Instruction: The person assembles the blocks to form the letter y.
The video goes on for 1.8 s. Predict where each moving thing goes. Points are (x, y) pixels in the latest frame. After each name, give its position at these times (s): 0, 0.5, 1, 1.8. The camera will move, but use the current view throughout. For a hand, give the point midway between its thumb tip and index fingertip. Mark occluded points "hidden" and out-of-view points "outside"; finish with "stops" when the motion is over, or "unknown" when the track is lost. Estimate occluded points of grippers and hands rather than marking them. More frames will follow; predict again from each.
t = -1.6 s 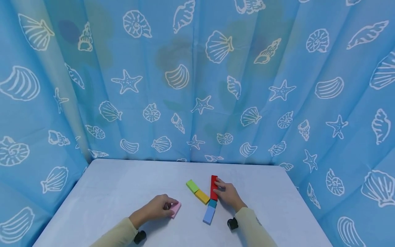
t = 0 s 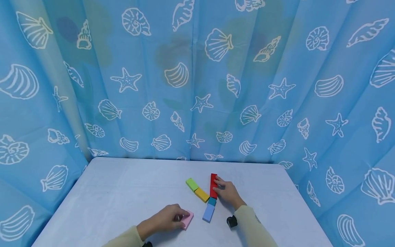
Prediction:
pink rectangular block: (188, 220) (194, 227) (200, 230) (203, 229)
left hand: (192, 217) (198, 224) (205, 227) (208, 226)

